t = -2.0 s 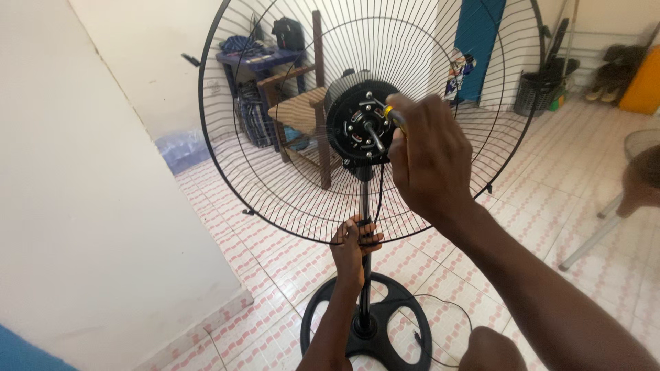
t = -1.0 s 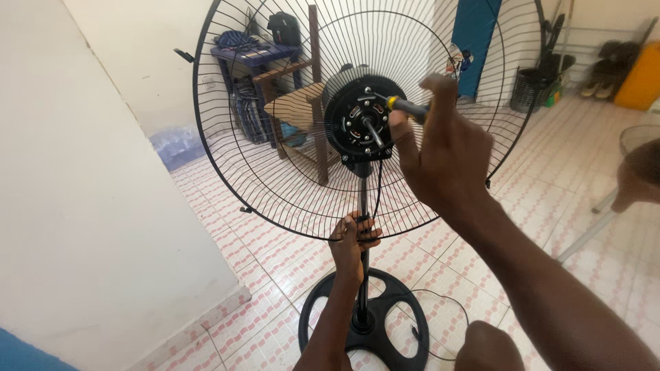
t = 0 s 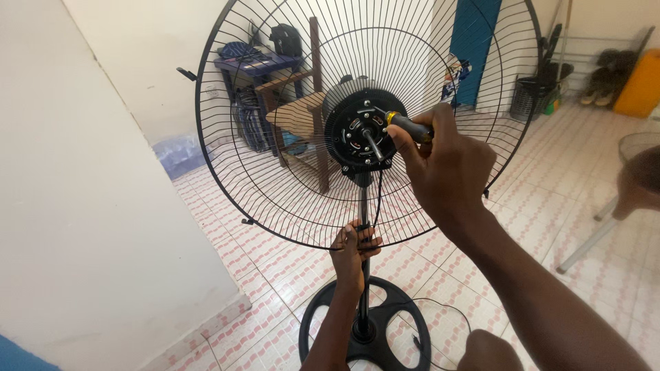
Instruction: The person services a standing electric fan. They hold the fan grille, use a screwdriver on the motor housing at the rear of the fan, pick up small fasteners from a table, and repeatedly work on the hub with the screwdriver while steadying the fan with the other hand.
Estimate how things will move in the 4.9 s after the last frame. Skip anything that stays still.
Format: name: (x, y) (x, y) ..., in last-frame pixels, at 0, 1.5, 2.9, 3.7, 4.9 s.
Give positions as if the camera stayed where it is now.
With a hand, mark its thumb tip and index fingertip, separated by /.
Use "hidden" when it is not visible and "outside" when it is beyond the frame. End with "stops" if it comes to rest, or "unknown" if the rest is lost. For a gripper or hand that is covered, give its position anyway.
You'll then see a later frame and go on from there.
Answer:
black and yellow screwdriver: (397, 121) outside outside outside outside
black standing fan: (363, 139) (344, 301) stops
left hand: (348, 225)/(359, 220) outside outside outside outside
right hand: (390, 131)/(416, 124) outside outside outside outside

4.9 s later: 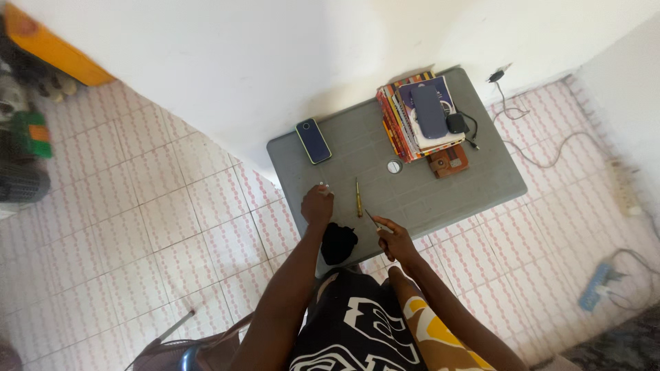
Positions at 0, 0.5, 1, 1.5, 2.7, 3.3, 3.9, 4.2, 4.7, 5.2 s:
black and yellow screwdriver: (379, 231) (381, 225) (355, 208) (343, 237) outside outside outside outside outside outside
small silver screw: (326, 188) (340, 189) (335, 196) hidden hidden hidden hidden hidden hidden hidden
left hand: (332, 192)/(325, 186) (342, 187)/(339, 186) (330, 189)/(335, 194) (303, 237)/(312, 236) outside outside outside outside outside outside
right hand: (380, 230)/(374, 218) (380, 226)/(376, 215) (353, 215)/(344, 197) (343, 246)/(323, 238) outside outside outside outside outside outside

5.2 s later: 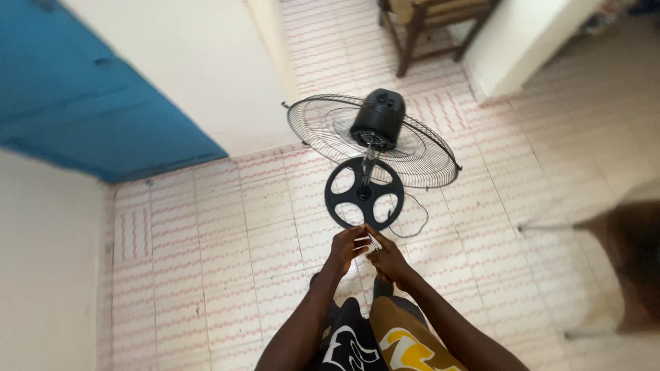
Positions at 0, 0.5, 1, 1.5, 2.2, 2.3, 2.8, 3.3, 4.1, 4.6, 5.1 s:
black and yellow screwdriver: (374, 247) (373, 252) (391, 216) (408, 199) (422, 162) (423, 162) (423, 156) (418, 159) (418, 161) (407, 161) (312, 207)
black standing fan: (374, 136) (374, 136) (374, 136) (374, 136) (399, 122) (401, 120) (410, 106) (418, 94) (431, 74) (438, 63) (358, 189)
small silver screw: hidden hidden hidden (400, 184) (411, 144) (412, 142) (413, 138) (407, 140) (402, 145) hidden hidden
left hand: (362, 224)/(366, 227) (366, 225)/(370, 228) (385, 198)/(389, 198) (383, 177)/(395, 179) (388, 162)/(400, 165) stops
right hand: (369, 257)/(368, 225) (364, 254)/(372, 227) (381, 221)/(389, 201) (389, 206)/(400, 183) (404, 173)/(417, 143) (406, 170)/(419, 141) (404, 164)/(419, 137) (413, 161)/(418, 157) (410, 168)/(409, 171) (415, 169)/(416, 171) (408, 172)/(410, 166)

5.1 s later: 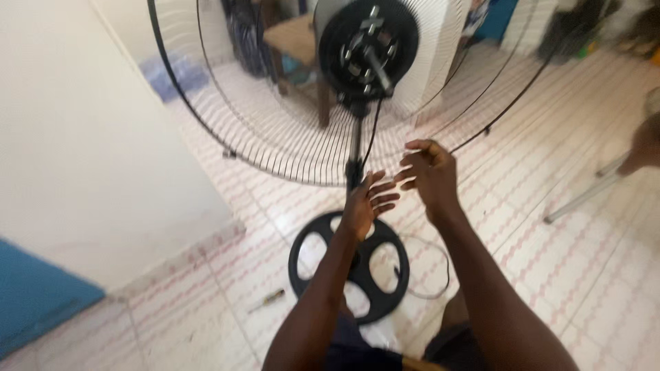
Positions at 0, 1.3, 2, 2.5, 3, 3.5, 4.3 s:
small silver screw: hidden hidden outside outside outside (482, 281) hidden
left hand: (368, 169)/(387, 167) (520, 346)/(520, 351) outside outside outside/(566, 370) (482, 287)/(481, 282) (237, 346)/(243, 345)
right hand: (410, 151)/(408, 143) outside outside outside (580, 370)/outside (483, 278)/(485, 293) (249, 302)/(251, 305)

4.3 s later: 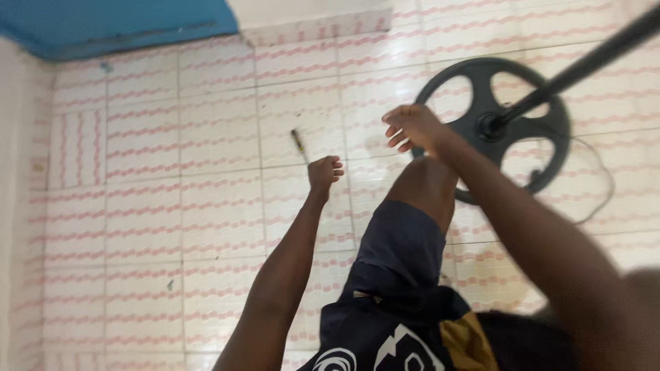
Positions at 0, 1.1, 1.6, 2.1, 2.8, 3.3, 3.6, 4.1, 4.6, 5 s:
black and yellow screwdriver: (299, 143) (333, 162) (349, 162) (372, 161) (521, 124) outside outside outside hidden hidden
left hand: (338, 150)/(343, 153) (342, 172)/(337, 171) (353, 165)/(354, 168) (363, 150)/(368, 154) (529, 57)/(537, 68) outside outside outside unknown
right hand: (382, 114)/(379, 119) (364, 175)/(368, 169) (343, 168)/(350, 159) (372, 129)/(356, 151) (526, 111)/(528, 76) outside outside outside unknown

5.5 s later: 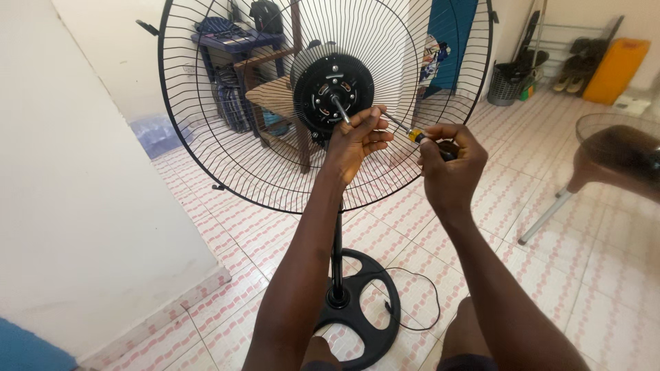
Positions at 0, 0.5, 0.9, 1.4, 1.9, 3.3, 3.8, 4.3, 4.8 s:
black and yellow screwdriver: (421, 138) (427, 142) (424, 142) (404, 146) (392, 136) (392, 117) (388, 122) (395, 115) (395, 115)
small silver screw: (381, 111) (378, 116) (371, 122) (367, 104) (362, 101) (362, 95) stops
left hand: (373, 112)/(384, 111) (377, 120)/(386, 111) (367, 120)/(381, 116) (363, 105)/(375, 106) (361, 102)/(372, 101) (369, 100)/(381, 98) (363, 99)/(376, 103) (370, 100)/(381, 104) (370, 97)/(380, 102)
right hand: (427, 140)/(427, 132) (434, 143)/(437, 133) (430, 140)/(432, 138) (403, 149)/(408, 147) (392, 143)/(393, 139) (401, 108)/(403, 111) (385, 134)/(395, 110) (401, 116)/(405, 106) (400, 113)/(403, 109)

